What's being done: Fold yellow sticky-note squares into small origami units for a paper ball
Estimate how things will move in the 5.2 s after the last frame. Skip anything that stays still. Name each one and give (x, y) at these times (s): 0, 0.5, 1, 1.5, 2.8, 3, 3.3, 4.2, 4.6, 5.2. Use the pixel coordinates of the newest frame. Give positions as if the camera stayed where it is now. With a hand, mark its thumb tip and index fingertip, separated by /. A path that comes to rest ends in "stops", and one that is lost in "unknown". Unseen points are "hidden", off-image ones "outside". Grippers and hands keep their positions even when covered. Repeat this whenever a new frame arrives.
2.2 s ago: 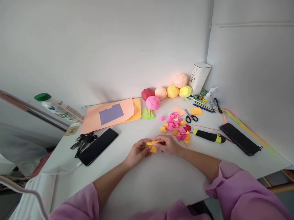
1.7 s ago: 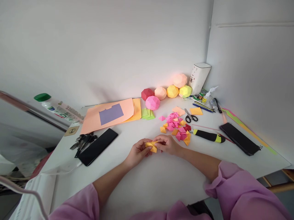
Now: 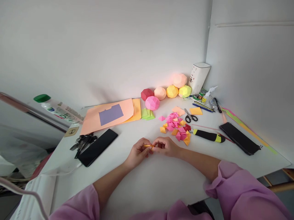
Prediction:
left hand: (152, 146)/(151, 147) (151, 146)/(153, 147) (151, 147)/(153, 147) (151, 148)/(152, 149) (148, 144)/(150, 150) (148, 143)/(149, 150) (148, 144)/(150, 150) (151, 145)/(152, 151) (148, 141)/(148, 149) (151, 144)/(149, 153)

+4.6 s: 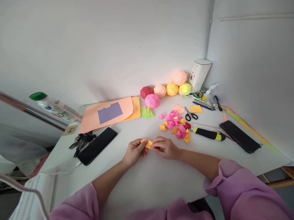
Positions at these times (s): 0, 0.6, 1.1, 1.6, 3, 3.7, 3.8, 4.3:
left hand: (147, 140)/(148, 147) (151, 143)/(149, 151) (151, 143)/(151, 149) (151, 144)/(156, 144) (154, 147)/(153, 151) (153, 146)/(152, 150) (152, 145)/(151, 150) (152, 145)/(148, 151)
right hand: (154, 148)/(152, 148) (153, 150)/(150, 150) (153, 148)/(152, 150) (154, 147)/(154, 150) (154, 143)/(156, 145) (156, 149)/(158, 148) stops

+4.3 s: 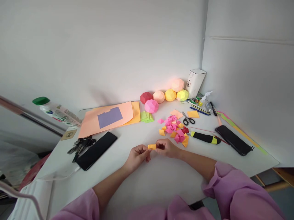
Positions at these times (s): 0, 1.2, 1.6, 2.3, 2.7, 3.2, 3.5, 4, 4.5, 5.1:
left hand: (152, 149)/(148, 154) (149, 146)/(153, 146) (151, 148)/(153, 144) (151, 148)/(152, 145) (151, 150)/(152, 144) (151, 151)/(153, 146) (150, 152)/(151, 144) (150, 148)/(152, 153) (150, 147)/(149, 154) (152, 148)/(151, 158)
right hand: (156, 151)/(159, 151) (155, 151)/(153, 153) (155, 150)/(152, 151) (154, 149)/(154, 145) (153, 152)/(155, 152) (157, 151)/(158, 151) (154, 150)/(153, 148) (156, 152)/(153, 146) (154, 153)/(152, 154) (154, 150)/(155, 150)

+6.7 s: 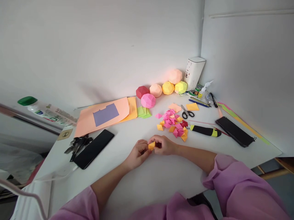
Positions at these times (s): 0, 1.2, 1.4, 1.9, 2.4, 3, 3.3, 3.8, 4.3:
yellow origami unit: (152, 145) (150, 145) (148, 144) (149, 142) (149, 143) (149, 144) (149, 144) (149, 144) (160, 130)
left hand: (151, 149)/(144, 156) (146, 143)/(144, 156) (145, 142)/(143, 155) (145, 141)/(147, 148) (145, 141)/(147, 147) (146, 141)/(149, 148) (145, 141)/(150, 141) (145, 140)/(150, 139) (153, 155)/(152, 138)
right hand: (155, 151)/(149, 145) (153, 147)/(149, 145) (153, 145)/(150, 145) (154, 142)/(151, 143) (153, 143)/(154, 145) (153, 143)/(154, 145) (153, 143)/(154, 145) (153, 144)/(155, 146) (164, 132)/(163, 134)

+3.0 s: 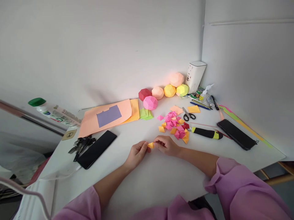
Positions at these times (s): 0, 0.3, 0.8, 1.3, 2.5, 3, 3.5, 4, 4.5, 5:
yellow origami unit: (151, 145) (151, 145) (151, 145) (162, 131) (160, 130) hidden hidden hidden hidden hidden
pile of pink and yellow origami units: (175, 125) (175, 125) (175, 125) (174, 122) (170, 121) (173, 115) (174, 119) stops
left hand: (148, 143)/(151, 150) (147, 142)/(152, 142) (147, 142)/(152, 140) (155, 156)/(153, 139) stops
right hand: (155, 144)/(156, 146) (154, 145)/(156, 147) (155, 145)/(156, 147) (166, 134)/(165, 136) (161, 135)/(159, 125) (166, 130)/(164, 126) (177, 150)/(171, 141) (177, 143)/(172, 136) stops

